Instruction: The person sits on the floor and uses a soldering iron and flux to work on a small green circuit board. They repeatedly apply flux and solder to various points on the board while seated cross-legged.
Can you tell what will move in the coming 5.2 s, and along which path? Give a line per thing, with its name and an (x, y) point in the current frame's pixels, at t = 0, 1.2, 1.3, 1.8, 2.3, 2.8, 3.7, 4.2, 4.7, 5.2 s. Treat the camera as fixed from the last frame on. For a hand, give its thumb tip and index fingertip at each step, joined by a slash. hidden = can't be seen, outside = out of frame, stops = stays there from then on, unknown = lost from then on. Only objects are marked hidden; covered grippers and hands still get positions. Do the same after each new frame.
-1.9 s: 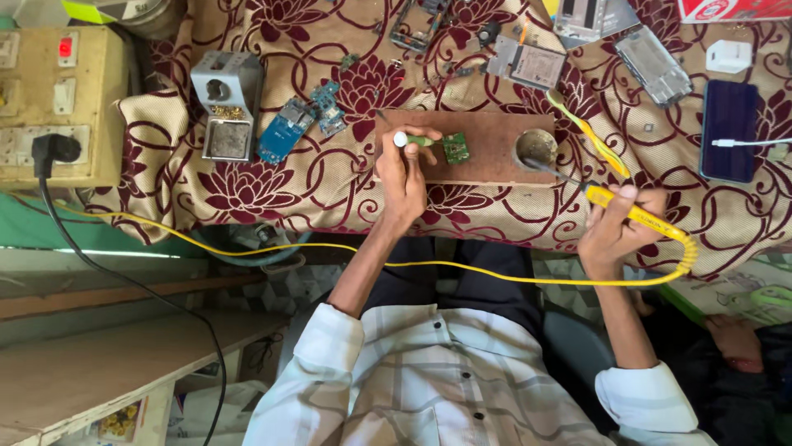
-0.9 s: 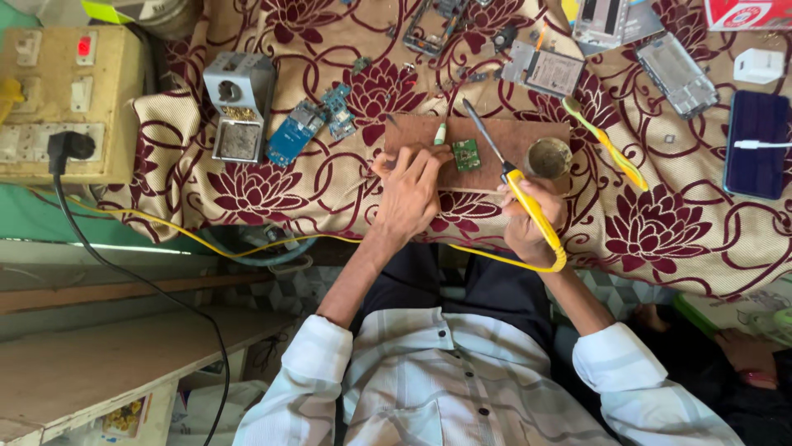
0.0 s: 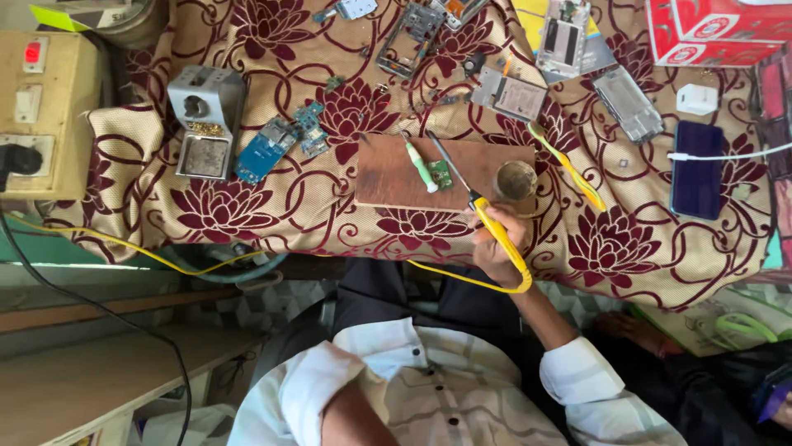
yellow soldering iron: (488, 218) (498, 222) (497, 222) (495, 216) (526, 231) (585, 238) (598, 234) (612, 233) (614, 226) (606, 216)
green screwdriver with white cap: (418, 162) (418, 162) (418, 162) (418, 162) (418, 162) (418, 162) (427, 157) (416, 164) (423, 146) (421, 164)
left hand: (518, 361)/(523, 359) (437, 384)/(416, 392) (384, 310)/(362, 333) (265, 267)/(258, 275) (282, 260)/(286, 243) (348, 292)/(344, 276) (423, 162)/(427, 150) (412, 165)/(417, 154) (413, 146)/(421, 140) (413, 163)/(421, 156)
right hand: (472, 228)/(489, 216) (485, 230)/(500, 215) (492, 226)/(502, 215) (488, 226)/(501, 211) (529, 239)/(539, 221) (599, 255)/(596, 240) (621, 235)/(611, 234) (643, 234)/(627, 236) (639, 221)/(630, 231) (622, 207)/(615, 220)

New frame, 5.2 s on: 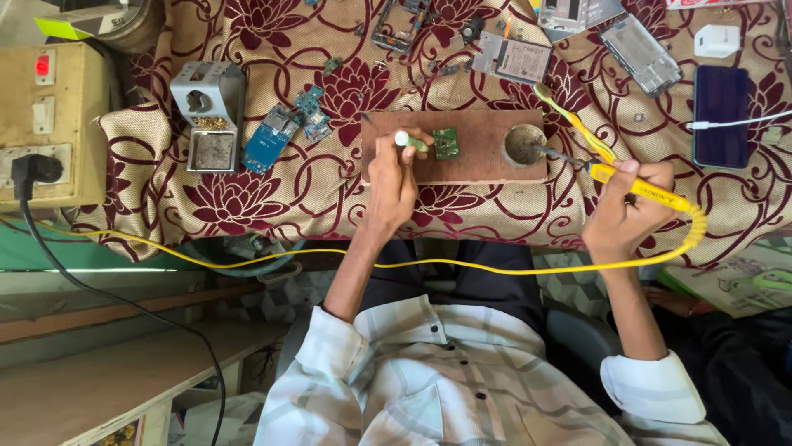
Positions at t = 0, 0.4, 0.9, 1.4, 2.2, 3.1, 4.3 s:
yellow soldering iron: (614, 178) (582, 203) (591, 207) (576, 219) (564, 211) (549, 179) (544, 175)
green screwdriver with white cap: (416, 144) (440, 123) (416, 153) (424, 136) (411, 140) (397, 148) (398, 151)
left hand: (407, 143)/(415, 135) (421, 132)/(439, 111) (408, 150)/(413, 144) (405, 145)/(418, 127) (404, 140)/(411, 133) (390, 146)/(394, 140) (389, 151)/(393, 144)
right hand: (630, 167)/(625, 182) (603, 200)/(597, 197) (617, 212)/(607, 203) (598, 229)/(592, 210) (580, 231)/(580, 204) (577, 179)/(558, 170) (572, 170)/(556, 170)

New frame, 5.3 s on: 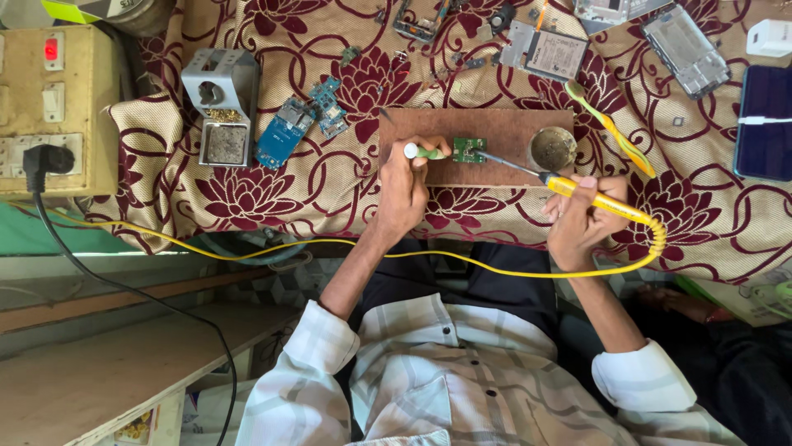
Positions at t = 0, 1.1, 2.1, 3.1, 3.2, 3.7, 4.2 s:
yellow soldering iron: (568, 188) (549, 97) (547, 119) (550, 153) (544, 147) (565, 179) (600, 208)
left hand: (421, 152)/(427, 143) (419, 152)/(425, 139) (418, 155)/(429, 140) (417, 158)/(429, 141) (418, 158)/(429, 141) (422, 151)/(431, 134) (415, 135)/(422, 128)
right hand: (585, 178)/(583, 188) (540, 80)/(562, 111) (542, 102)/(556, 129) (545, 132)/(558, 163) (535, 134)/(545, 162) (585, 177)/(575, 171) (633, 213)/(609, 198)

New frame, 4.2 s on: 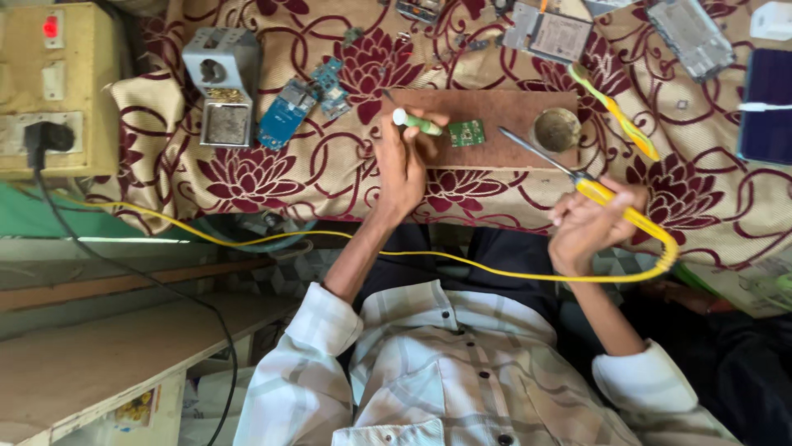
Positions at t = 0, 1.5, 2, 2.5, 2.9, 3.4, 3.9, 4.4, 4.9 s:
yellow soldering iron: (596, 192) (638, 178) (569, 190) (573, 182) (574, 180) (574, 178) (569, 181) (566, 182) (554, 158)
left hand: (411, 119)/(419, 112) (413, 125)/(421, 117) (408, 121)/(415, 111) (415, 122)/(421, 112) (418, 127)/(425, 119) (421, 126)/(428, 120) (420, 127)/(426, 121) (419, 132)/(426, 122) (419, 137)/(428, 122)
right hand: (629, 196)/(606, 182) (676, 169)/(658, 177) (573, 200)/(580, 179) (593, 186)/(582, 175) (595, 179)/(580, 173) (595, 173)/(581, 176) (590, 169)/(584, 182) (577, 170)/(582, 180) (559, 143)/(567, 162)

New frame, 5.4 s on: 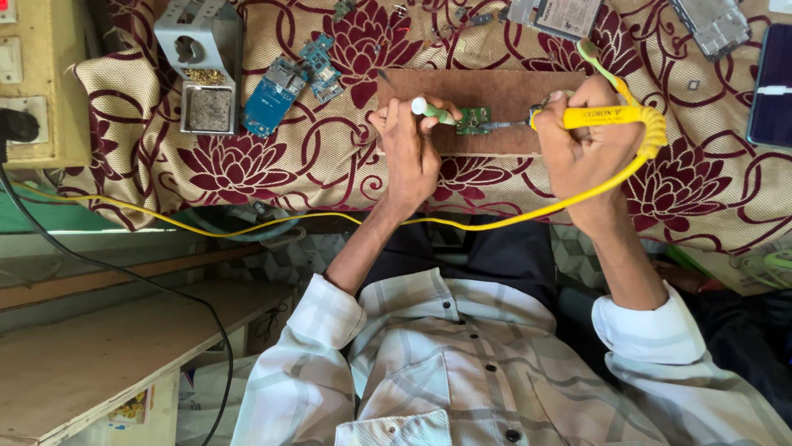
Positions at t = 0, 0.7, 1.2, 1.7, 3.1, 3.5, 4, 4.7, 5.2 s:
yellow soldering iron: (566, 119) (566, 85) (567, 90) (570, 89) (545, 91) (542, 117) (554, 136) (555, 136) (544, 114)
green screwdriver with white cap: (437, 113) (433, 110) (451, 106) stops
left hand: (426, 123)/(436, 107) (424, 121)/(432, 105) (426, 131)/(456, 108) (445, 172)/(469, 140) outside/(444, 428) (349, 267)/(350, 263) (291, 221)/(292, 214) (333, 253)/(323, 236) (355, 278)/(354, 264)
right hand: (551, 103)/(573, 135) (551, 76)/(574, 104) (547, 84)/(564, 103) (548, 80)/(569, 102) (523, 87)/(529, 94) (518, 103)/(536, 122) (530, 111)/(552, 141) (532, 112)/(556, 141) (517, 99)/(540, 126)

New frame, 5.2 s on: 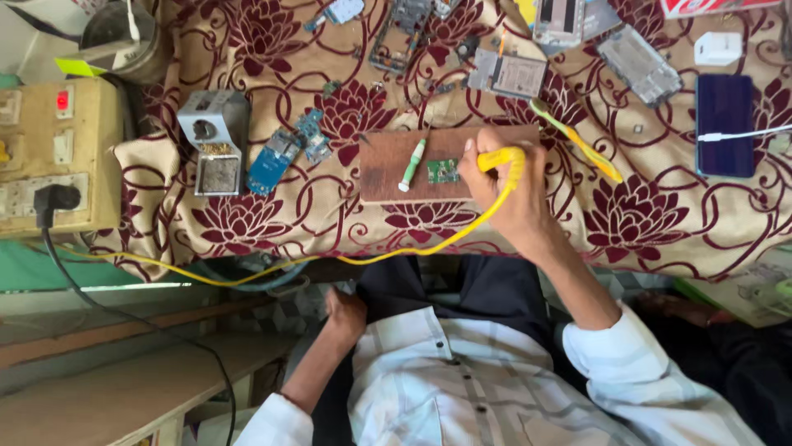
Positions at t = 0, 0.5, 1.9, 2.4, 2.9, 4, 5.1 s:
yellow soldering iron: (489, 161) (491, 166) (624, 185) (608, 191) (603, 193) (551, 195) (545, 194)
green screwdriver with white cap: (415, 161) (415, 161) (411, 161) (390, 149) (402, 159) (394, 160) (393, 171)
left hand: (357, 320)/(356, 307) (381, 340)/(368, 319) (400, 175)/(389, 172) (372, 152)/(374, 146) (388, 152)/(399, 146) (382, 160)/(391, 155) (385, 170)/(393, 164)
right hand: (465, 150)/(487, 172) (467, 154)/(489, 174) (646, 173)/(638, 192) (626, 172)/(622, 189) (624, 192)/(614, 187) (566, 194)/(551, 187) (555, 191)/(541, 186)

